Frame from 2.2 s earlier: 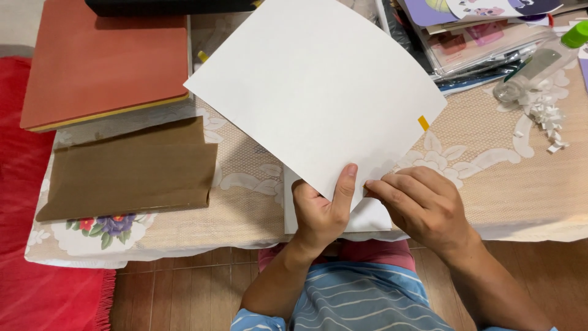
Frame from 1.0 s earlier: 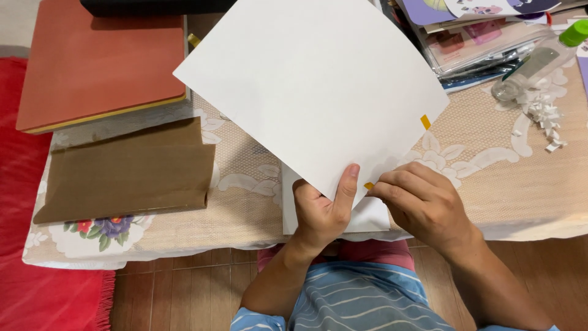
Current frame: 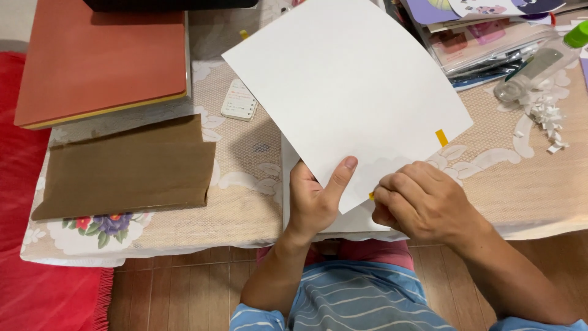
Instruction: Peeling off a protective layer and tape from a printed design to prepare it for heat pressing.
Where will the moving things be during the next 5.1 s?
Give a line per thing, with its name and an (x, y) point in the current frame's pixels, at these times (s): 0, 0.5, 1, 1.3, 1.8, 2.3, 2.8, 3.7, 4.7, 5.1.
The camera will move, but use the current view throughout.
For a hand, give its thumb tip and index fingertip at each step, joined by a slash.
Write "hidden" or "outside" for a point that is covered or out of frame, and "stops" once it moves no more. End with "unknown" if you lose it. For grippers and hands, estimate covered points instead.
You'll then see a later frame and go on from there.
white-backed panel with red devil and wave print: (347, 97) (363, 103) (352, 97) (342, 93) (353, 99) (355, 98) (356, 98) (355, 99) (339, 94) (347, 104)
left hand: (352, 160)/(352, 166) (352, 155)/(349, 148) (345, 156)/(343, 142) (343, 162)/(342, 148) (343, 165)/(345, 147) (345, 164)/(346, 146) (346, 164)/(347, 146) (351, 166)/(351, 151) (343, 168)/(347, 155) (335, 158)/(335, 140)
right hand: (377, 194)/(378, 193) (378, 201)/(389, 205) (407, 200)/(416, 200) (450, 147)/(454, 133) (434, 146)/(444, 151) (435, 150)/(444, 154) (439, 143)/(444, 153) (447, 135)/(452, 157) (421, 167)/(424, 159) (422, 162)/(440, 155)

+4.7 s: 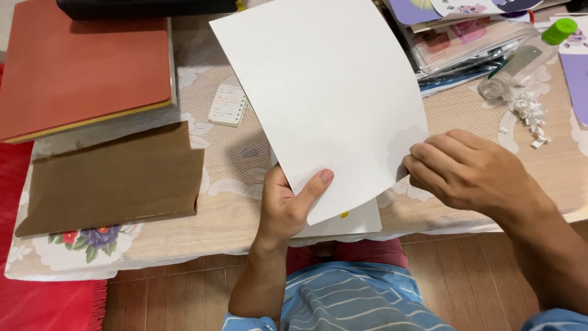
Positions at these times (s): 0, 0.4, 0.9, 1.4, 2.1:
white-backed panel with red devil and wave print: (322, 99) (331, 109) (324, 103) (328, 103) (332, 97)
left hand: (328, 173)/(333, 159) (321, 163)/(320, 145) (324, 163)/(318, 143) (320, 160)/(311, 138) (326, 161)/(318, 138)
right hand: (407, 168)/(410, 160) (408, 163)/(425, 156) (423, 158)/(437, 159) (417, 163)/(433, 159) (425, 137)/(444, 140)

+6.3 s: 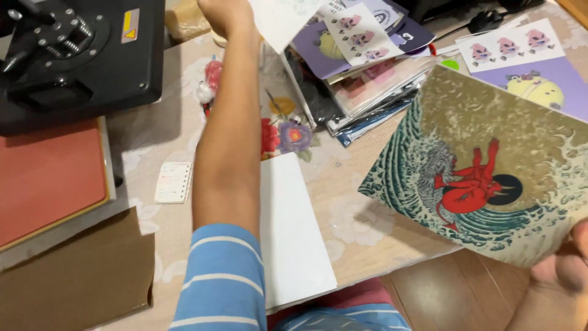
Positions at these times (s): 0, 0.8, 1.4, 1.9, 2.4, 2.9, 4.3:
white-backed panel with red devil and wave print: (478, 165) (430, 166) (301, 191) (209, 175) (176, 195) (160, 200) (141, 205)
white transfer paper with faded print and yellow tape: (285, 14) (344, 40) stops
left hand: (238, 6)/(224, 3) (279, 96)/(296, 106) (250, 272)/(250, 264) (230, 267)/(217, 255) (159, 285)/(139, 257) (153, 287)/(133, 265) (139, 294)/(115, 274)
right hand: (586, 225)/(574, 173) (510, 202)/(517, 173) (357, 137)/(351, 102) (263, 231)/(263, 188) (258, 221)/(247, 192) (240, 218)/(231, 199) (267, 219)/(251, 203)

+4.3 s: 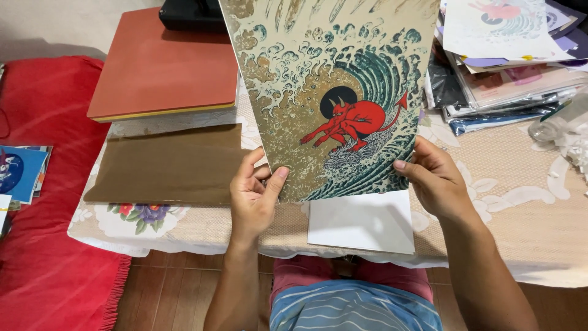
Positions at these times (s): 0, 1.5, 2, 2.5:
white-backed panel with red devil and wave print: (331, 92) (144, 99) outside outside
left hand: (279, 174)/(268, 150) (148, 156)/(131, 146) (143, 32)/(138, 40) (275, 159)/(274, 152)

